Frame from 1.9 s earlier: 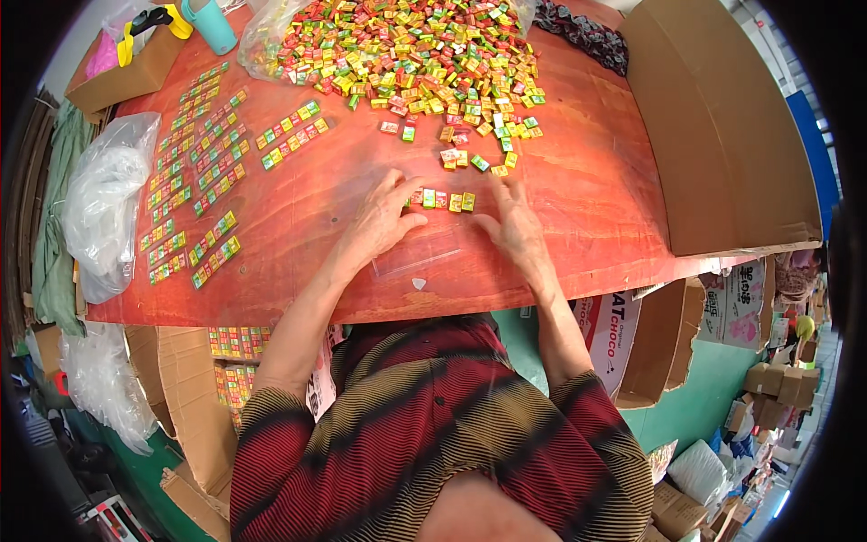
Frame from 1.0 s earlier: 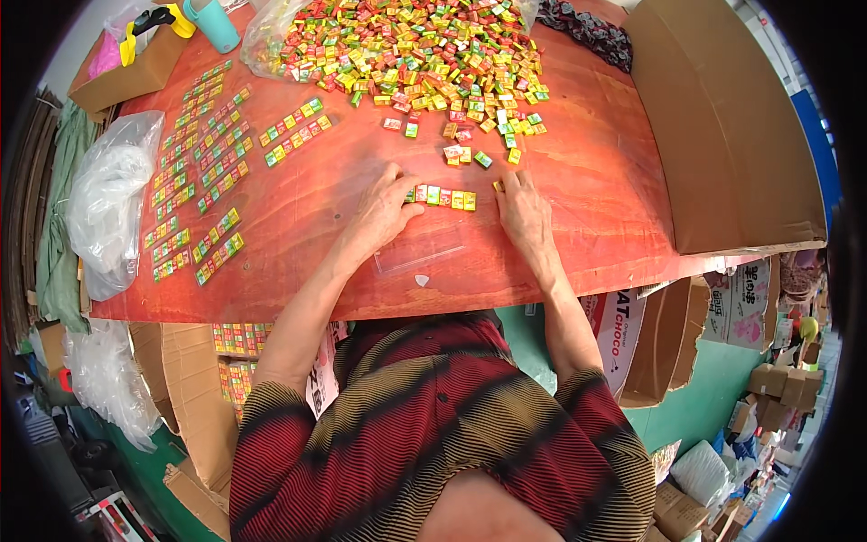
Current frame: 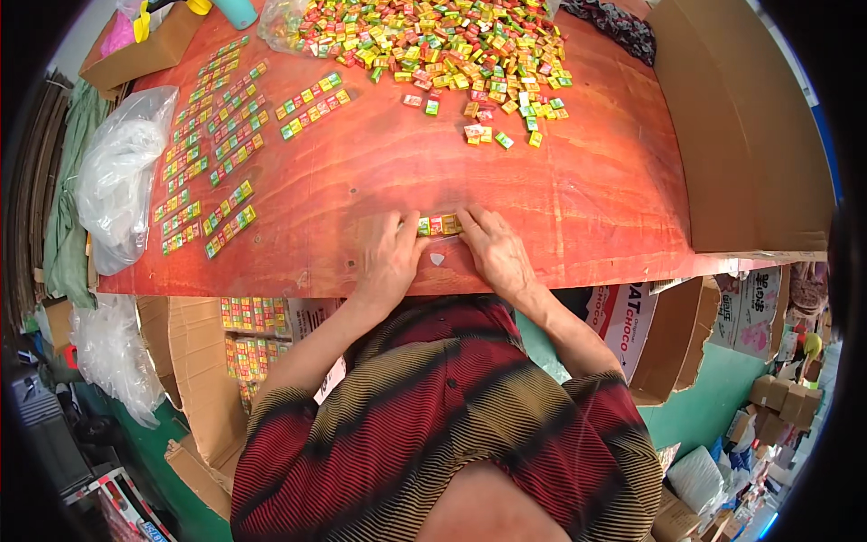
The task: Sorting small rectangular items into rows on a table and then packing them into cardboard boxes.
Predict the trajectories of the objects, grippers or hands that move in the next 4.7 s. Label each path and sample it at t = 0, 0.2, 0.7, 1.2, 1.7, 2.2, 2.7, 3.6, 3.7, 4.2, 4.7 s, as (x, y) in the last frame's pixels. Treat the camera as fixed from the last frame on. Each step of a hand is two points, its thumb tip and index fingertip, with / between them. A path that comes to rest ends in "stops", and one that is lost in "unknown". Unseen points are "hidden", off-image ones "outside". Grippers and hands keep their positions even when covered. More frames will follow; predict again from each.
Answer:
clear plastic tray: (425, 226) (422, 229) (402, 236) (311, 206) (300, 210) stops
clear plastic tray: hidden hidden hidden (499, 235) (475, 226) stops
small yellow candy box: (450, 224) (446, 224) (432, 236) (335, 206) (317, 209) stops
small yellow candy box: (436, 225) (433, 227) (392, 221) (349, 215) (307, 210) stops
row of colourful candy boxes: (423, 226) (418, 231) (371, 223) (324, 216) (281, 211) stops
left hand: (427, 246)/(417, 216) (434, 266)/(410, 226) (429, 261)/(419, 218) (320, 225)/(319, 196) (423, 113)/(422, 86) (429, 154)/(425, 126) (437, 164)/(438, 138) (474, 170)/(478, 140) (476, 169)/(480, 141) (477, 170)/(481, 148) (475, 175)/(479, 155)
right hand: (466, 244)/(464, 215) (457, 267)/(465, 221) (452, 260)/(456, 221) (482, 241)/(478, 218) (465, 139)/(461, 128) (492, 147)/(490, 134) (457, 153)/(456, 132) (502, 158)/(505, 144) (502, 160)/(502, 148) (509, 165)/(511, 144) (527, 152)/(534, 139)

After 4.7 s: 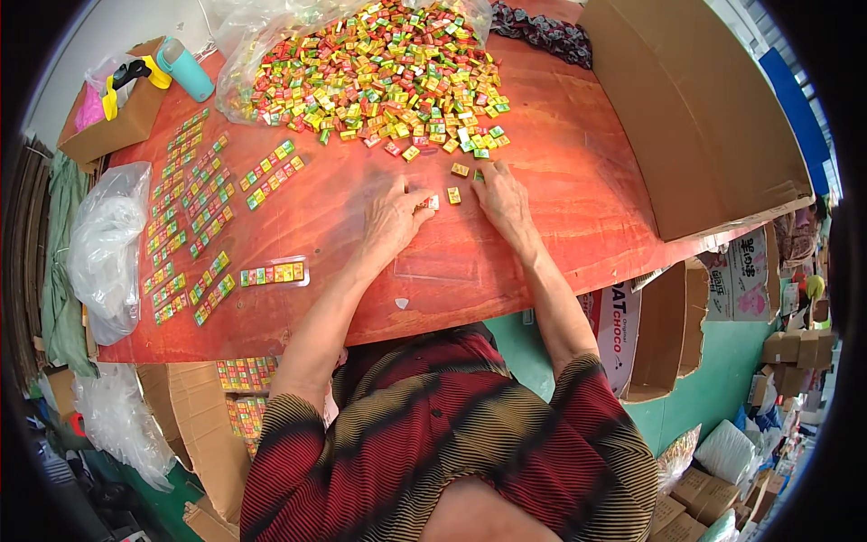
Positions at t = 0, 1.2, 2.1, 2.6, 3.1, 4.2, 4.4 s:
row of red, green and yellow candy boxes: (429, 202) (428, 201) (430, 201) (429, 203) (437, 201) (437, 272) (438, 274)
left hand: (431, 216)/(432, 196) (419, 217)/(418, 187) (418, 217)/(418, 192) (419, 218)/(417, 192) (424, 216)/(423, 189) (427, 292)/(419, 262) (427, 296)/(415, 263)
right hand: (478, 184)/(483, 170) (458, 214)/(458, 175) (482, 162)/(492, 153) (471, 205)/(473, 179) (461, 215)/(461, 186) (476, 295)/(473, 267) (475, 301)/(474, 273)

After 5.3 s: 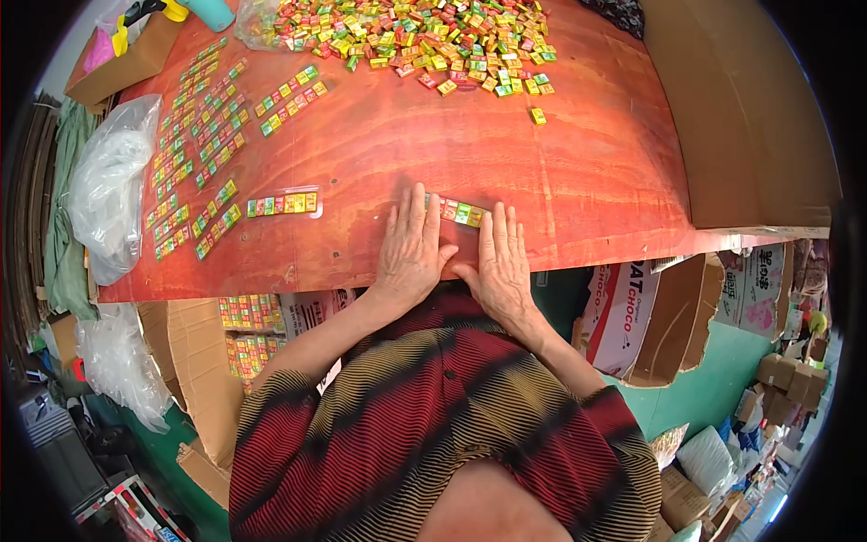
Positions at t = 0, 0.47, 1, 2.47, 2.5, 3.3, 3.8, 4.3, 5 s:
clear plastic tray: (454, 211) (457, 210) (459, 211) (463, 212) (463, 212) (350, 248) (303, 192) (297, 169) (291, 173)
row of red, green and yellow candy boxes: (455, 211) (457, 210) (459, 212) (464, 212) (463, 212) (348, 249) (302, 193) (307, 160) (291, 173)
small yellow candy box: hidden hidden (500, 220) (520, 208) (518, 210) hidden hidden hidden hidden
left hand: (453, 251)/(435, 198) (449, 239)/(432, 188) (421, 194)/(416, 178) (420, 203)/(421, 190) (420, 203)/(420, 190) (333, 254)/(326, 247) (281, 205)/(274, 194) (329, 186)/(315, 152) (364, 192)/(353, 164)
right hand: (461, 270)/(493, 215) (474, 262)/(499, 207) (505, 227)/(506, 216) (522, 221)/(527, 201) (521, 222)/(526, 202) (371, 220)/(360, 194) (325, 165)/(314, 155) (566, 136)/(569, 116) (561, 191)/(566, 181)

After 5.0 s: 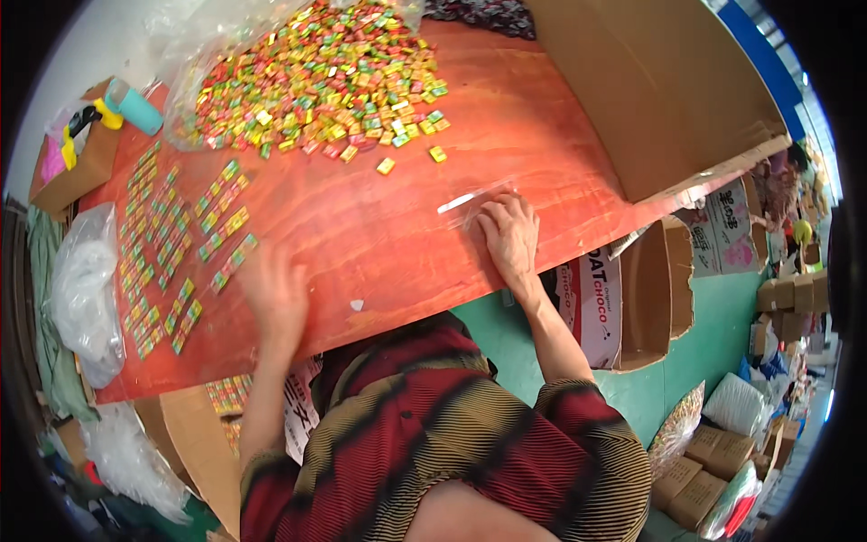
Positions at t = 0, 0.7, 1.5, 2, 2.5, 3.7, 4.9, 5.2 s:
clear plastic tray: (477, 203) (348, 252) (346, 267) (340, 268) (348, 270) stops
clear plastic tray: (496, 217) (454, 228) (460, 233) (454, 232) hidden (459, 241) stops
left hand: (303, 268)/(287, 246) (341, 285)/(343, 266) (332, 181)/(328, 157) (365, 277)/(358, 252) (319, 202)/(323, 188) (338, 226)/(331, 199) (355, 229)/(346, 207) (348, 234)/(342, 211)
right hand: (486, 219)/(490, 207) (441, 224)/(436, 211) (356, 167)/(341, 154) (429, 230)/(420, 218) (338, 204)/(332, 193) (366, 207)/(347, 188) (399, 181)/(397, 172) (389, 190)/(388, 182)

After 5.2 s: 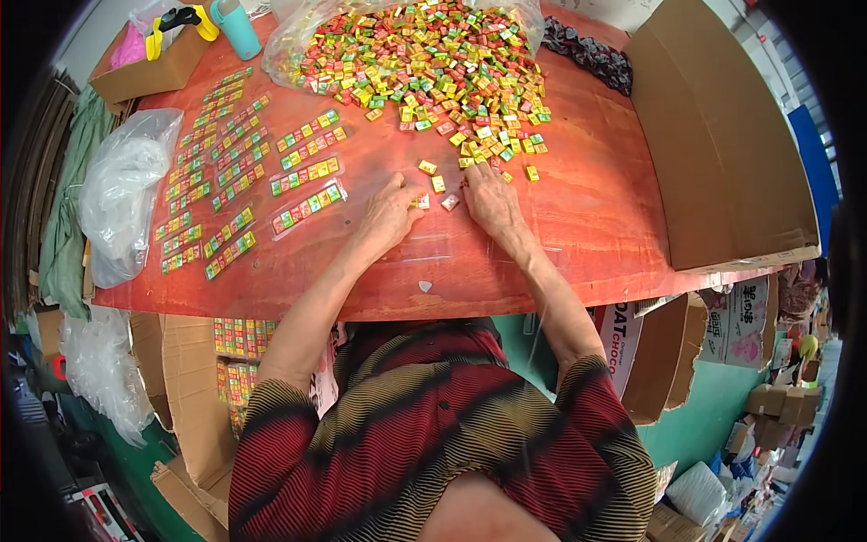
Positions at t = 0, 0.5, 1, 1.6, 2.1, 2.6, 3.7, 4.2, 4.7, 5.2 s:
row of mostly red candy boxes: (419, 202) (393, 202) (420, 203) (441, 206) stops
left hand: (423, 216)/(424, 193) (399, 219)/(396, 193) (426, 222)/(422, 192) (437, 220)/(435, 196) (441, 221)/(441, 196) (440, 221)/(441, 197) stops
right hand: (472, 188)/(473, 180) (414, 208)/(419, 192) (448, 212)/(452, 196) (491, 188)/(491, 176) (497, 171)/(499, 160) (489, 205)/(488, 193) (514, 204)/(516, 182) (487, 212)/(482, 191) (447, 219)/(457, 195) (464, 225)/(464, 192)

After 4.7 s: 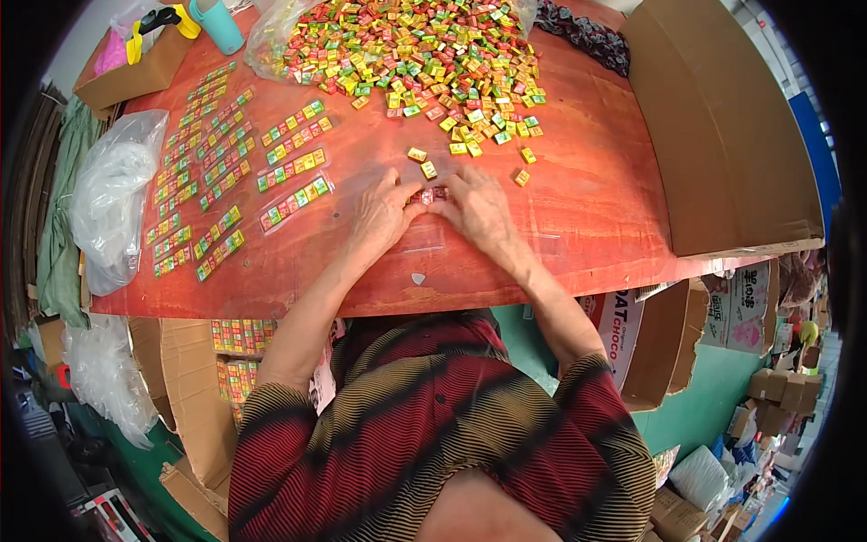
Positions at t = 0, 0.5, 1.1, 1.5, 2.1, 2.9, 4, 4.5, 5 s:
row of mostly red candy boxes: (431, 195) (437, 199) (430, 201) (408, 238) (401, 247) stops
left hand: (425, 210)/(423, 189) (429, 212)/(427, 188) (423, 215)/(421, 196) (399, 262)/(388, 232) (405, 283)/(378, 239) (398, 275)/(382, 240) (389, 274)/(384, 250) (387, 273)/(390, 249) (392, 272)/(392, 244)
right hand: (439, 207)/(449, 182) (458, 212)/(456, 179) (447, 213)/(442, 192) (439, 258)/(435, 229) (419, 306)/(432, 248) (450, 259)/(445, 236) (458, 254)/(460, 217) (456, 255)/(448, 221) (457, 253)/(449, 221)

